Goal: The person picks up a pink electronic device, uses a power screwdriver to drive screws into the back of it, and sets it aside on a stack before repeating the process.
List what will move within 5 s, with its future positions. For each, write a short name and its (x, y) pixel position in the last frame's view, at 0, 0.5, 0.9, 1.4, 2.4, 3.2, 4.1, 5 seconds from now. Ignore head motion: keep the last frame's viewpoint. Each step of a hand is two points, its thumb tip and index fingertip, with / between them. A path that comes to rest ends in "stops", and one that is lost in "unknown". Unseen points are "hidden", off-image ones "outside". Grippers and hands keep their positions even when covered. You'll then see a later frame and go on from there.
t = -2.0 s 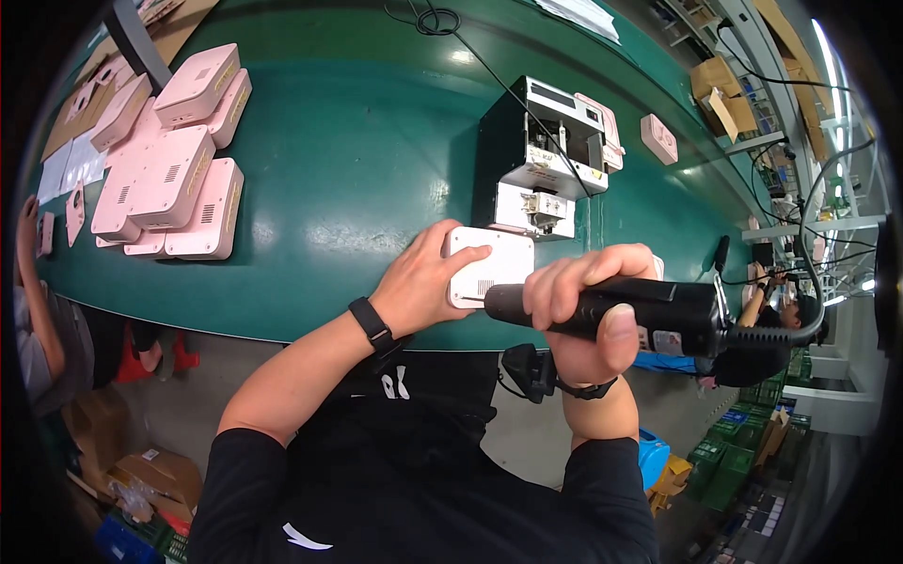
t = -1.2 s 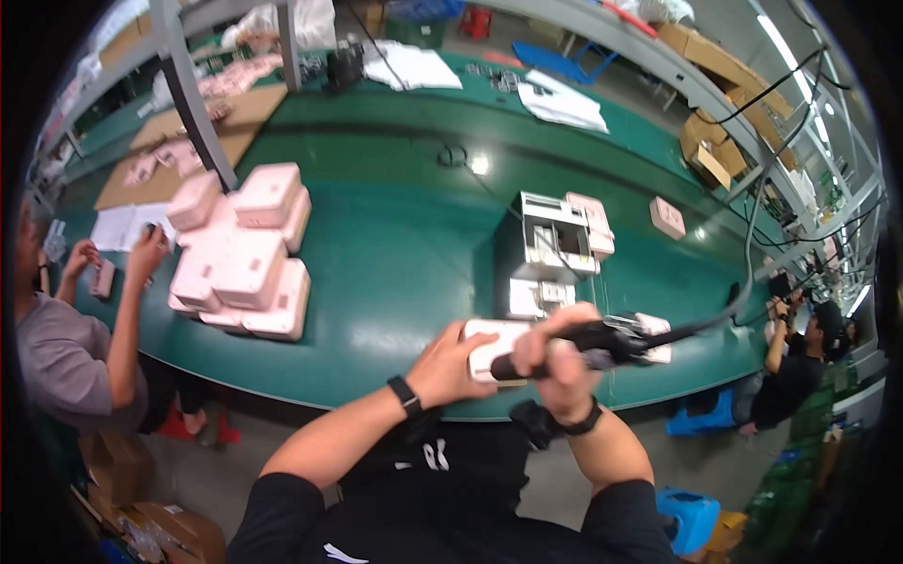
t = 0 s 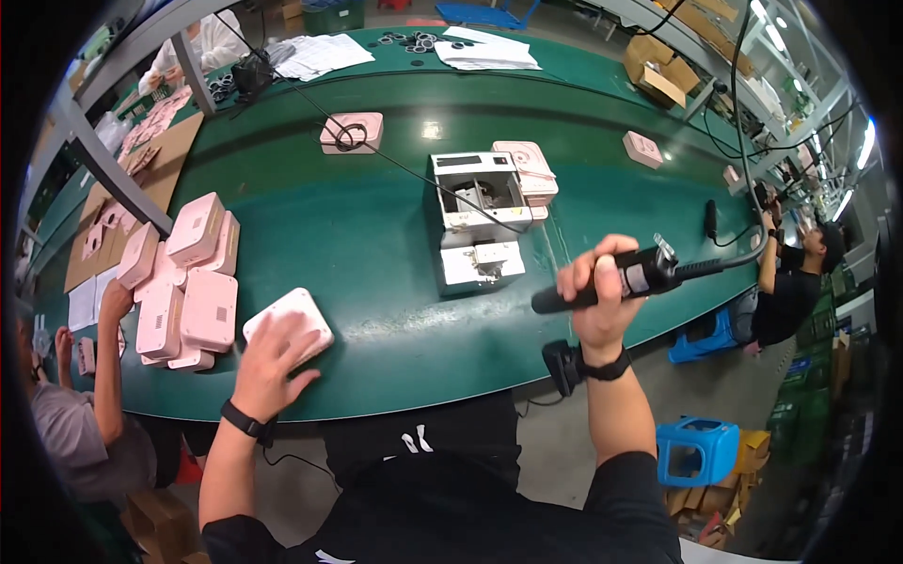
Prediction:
black power screwdriver: (611, 281) (576, 232) (610, 292) (595, 240) (541, 272) (564, 239) (549, 247) (527, 255)
pink electronic device: (288, 326) (310, 338) (315, 341) (315, 342) (446, 344) (476, 330) (477, 331) (496, 328)
pink electronic device: (209, 310) (209, 310) (236, 330) (234, 316) stops
left hand: (301, 374)/(301, 334) (302, 374)/(277, 328) (246, 338)/(223, 312) (325, 381)/(316, 330) (431, 380)/(436, 325) (460, 366)/(469, 317) (464, 364)/(472, 315) (480, 361)/(490, 314)
right hand: (593, 255)/(597, 246) (570, 199)/(570, 195) (620, 268)/(613, 255) (589, 208)/(582, 203) (520, 257)/(525, 247) (544, 213)/(542, 209) (528, 229)/(532, 228) (507, 244)/(506, 227)

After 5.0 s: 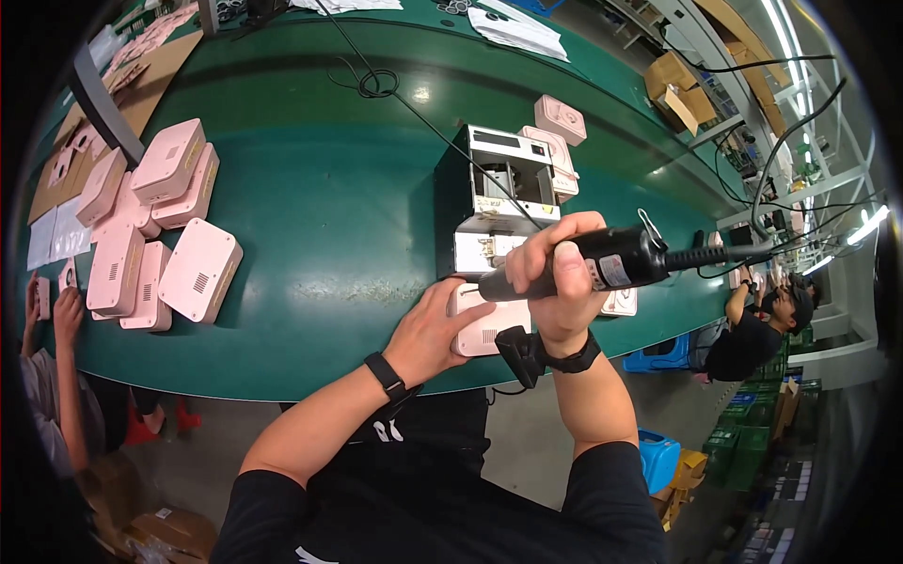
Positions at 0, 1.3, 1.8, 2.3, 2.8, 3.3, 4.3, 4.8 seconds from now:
black power screwdriver: (578, 266) (618, 230) (615, 325) (593, 334) (607, 253) (580, 345) (606, 280) (547, 372)
pink electronic device: (490, 319) (470, 334) (466, 329) (468, 325) (472, 326) (459, 324) (474, 327) (457, 325)
left hand: (471, 353)/(493, 306) (430, 355)/(452, 309) (428, 348)/(449, 304) (427, 350)/(450, 305) (435, 345)/(454, 297) (440, 343)/(457, 298) (453, 351)/(472, 306) (449, 353)/(468, 307)
right hand: (564, 251)/(559, 229) (619, 198)/(610, 197) (607, 309)/(601, 293) (577, 320)/(581, 308) (596, 226)/(594, 219) (576, 344)/(567, 314) (616, 256)/(602, 241) (535, 388)/(534, 336)

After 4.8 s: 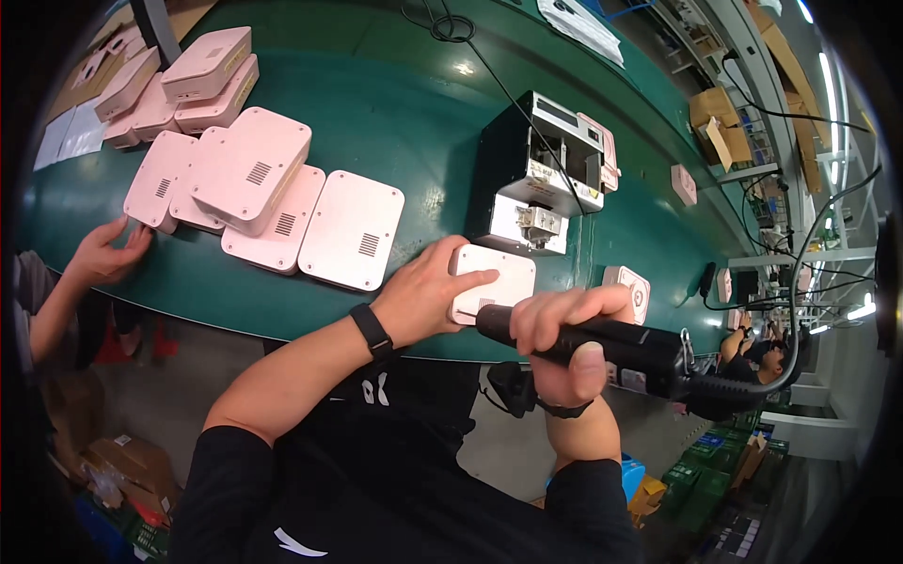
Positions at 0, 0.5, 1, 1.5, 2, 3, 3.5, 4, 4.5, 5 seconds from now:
black power screwdriver: (593, 345) (577, 352) (686, 397) (675, 359) (657, 234) (635, 263) (629, 275) (624, 273) (656, 239) (634, 262)
pink electronic device: (492, 286) (506, 299) (488, 113) (549, 65) stops
pink electronic device: (351, 230) (351, 230) (351, 230) (406, 264) (468, 308) (483, 301) (496, 299) (485, 298) (498, 295) (511, 293)
left hand: (463, 319)/(494, 275) (475, 332)/(498, 284) (399, 98)/(410, 125) (405, 312)/(428, 249) (421, 340)/(459, 279) (438, 328)/(477, 274) (452, 345)/(500, 278) (444, 335)/(479, 279) unknown
right hand: (584, 359)/(580, 309) (574, 366)/(581, 323) (727, 404)/(710, 377) (694, 349)/(682, 330) (662, 204)/(656, 199) (634, 240)/(628, 230) (624, 254)/(621, 244) (615, 247)/(614, 244) (658, 214)/(651, 207) (632, 239)/(624, 233)

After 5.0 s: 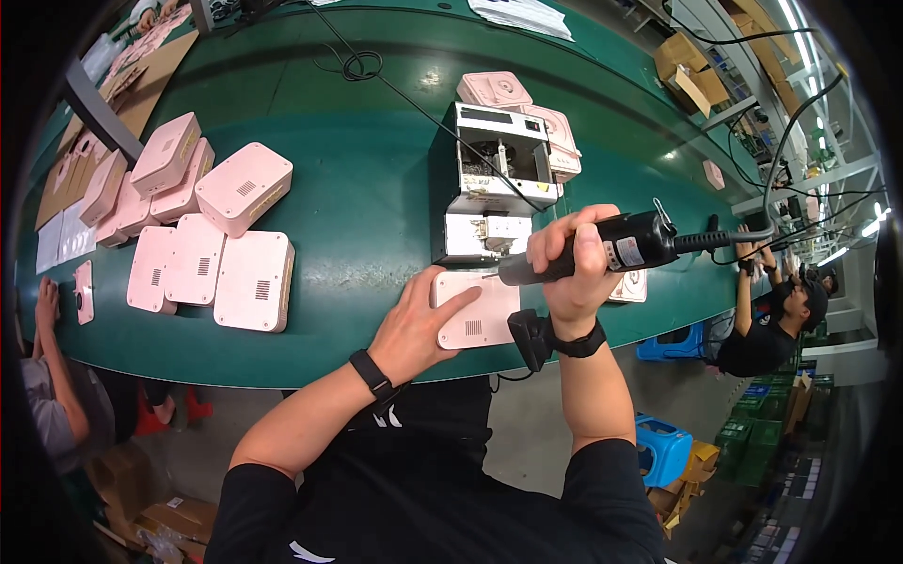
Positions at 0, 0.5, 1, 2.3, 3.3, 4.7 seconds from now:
black power screwdriver: (593, 250) (631, 235) (592, 249) (623, 290) (619, 278) (625, 271)
pink electronic device: (476, 309) (484, 308) (487, 303) (441, 305) stops
left hand: (457, 342)/(478, 290) (464, 340)/(486, 288) (473, 338)/(492, 288) (427, 330)/(443, 277) (427, 333)/(444, 278) (437, 336)/(452, 284)
right hand: (583, 225)/(576, 221) (616, 205)/(610, 196) (584, 226)/(572, 208) (615, 266)/(606, 254) (597, 252)/(602, 232) (628, 248)/(618, 224)

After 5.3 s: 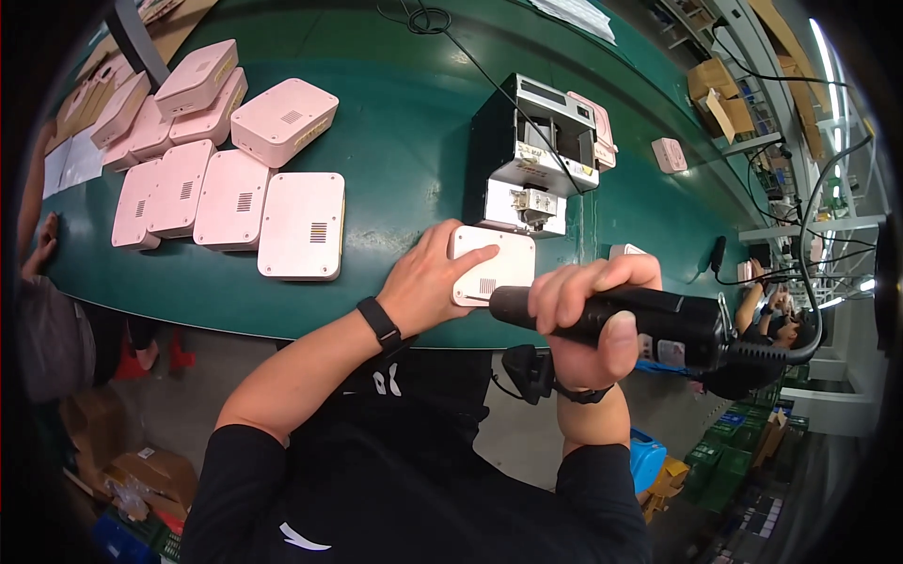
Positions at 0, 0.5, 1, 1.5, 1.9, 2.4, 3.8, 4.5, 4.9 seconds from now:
black power screwdriver: (615, 321) (568, 321) (690, 367) (666, 345) (655, 332) (685, 254) (645, 234) (624, 229) (619, 232)
pink electronic device: (492, 268) (485, 263) (482, 326) (489, 20) (564, 25) stops
pink electronic device: (284, 121) (284, 121) (284, 121) (284, 121) (317, 114) (495, 298) (492, 282) stops
left hand: (470, 301)/(494, 249) (471, 300)/(495, 248) (452, 326)/(454, 276) (447, 115)/(400, 71) (308, 161)/(305, 97) (443, 332)/(489, 279) (454, 314)/(487, 263) (465, 314)/(495, 261) (466, 314)/(497, 261)
right hand: (625, 320)/(608, 274) (536, 323)/(547, 283) (753, 372)/(733, 337) (701, 337)/(680, 319) (667, 320)/(669, 304) (686, 223)/(685, 215) (638, 206)/(635, 205) (620, 205)/(615, 202) (618, 206)/(614, 206)

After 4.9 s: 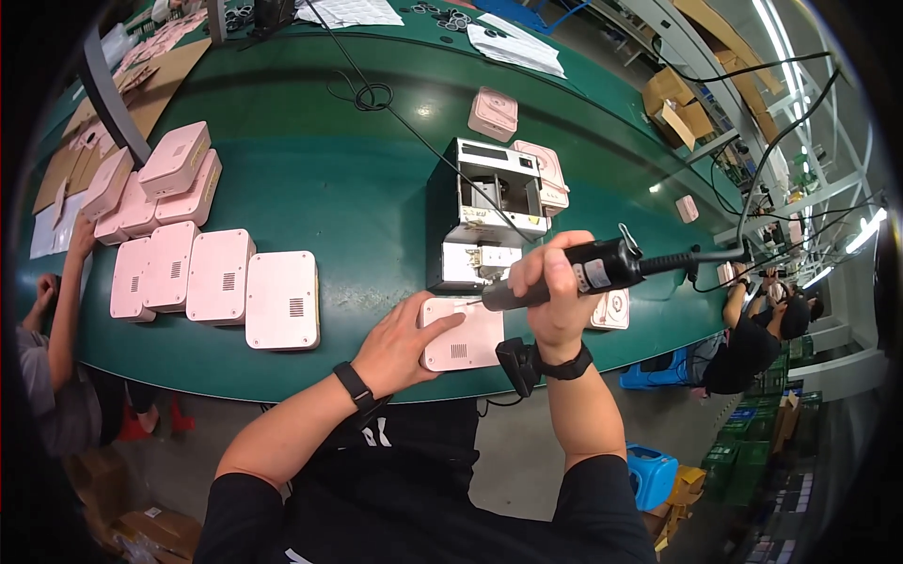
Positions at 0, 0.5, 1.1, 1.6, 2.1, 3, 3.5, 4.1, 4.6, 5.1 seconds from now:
black power screwdriver: (566, 275) (588, 267) (561, 281) (544, 284) (615, 261) (581, 336) (618, 285) (569, 349) (545, 351) (598, 245)
pink electronic device: (461, 333) (475, 329) (475, 328) (476, 329) (439, 328) stops
left hand: (442, 367)/(463, 315) (456, 365)/(479, 314) (456, 365)/(480, 316) (459, 365)/(478, 320) (418, 361)/(437, 310) stops
right hand: (561, 251)/(558, 251) (579, 239)/(573, 230) (550, 266)/(546, 246) (523, 269)/(527, 254) (603, 229)/(600, 223) (568, 319)/(569, 307) (593, 254)/(591, 244) (565, 340)/(556, 313) (524, 346)/(526, 323) (597, 220)/(587, 219)

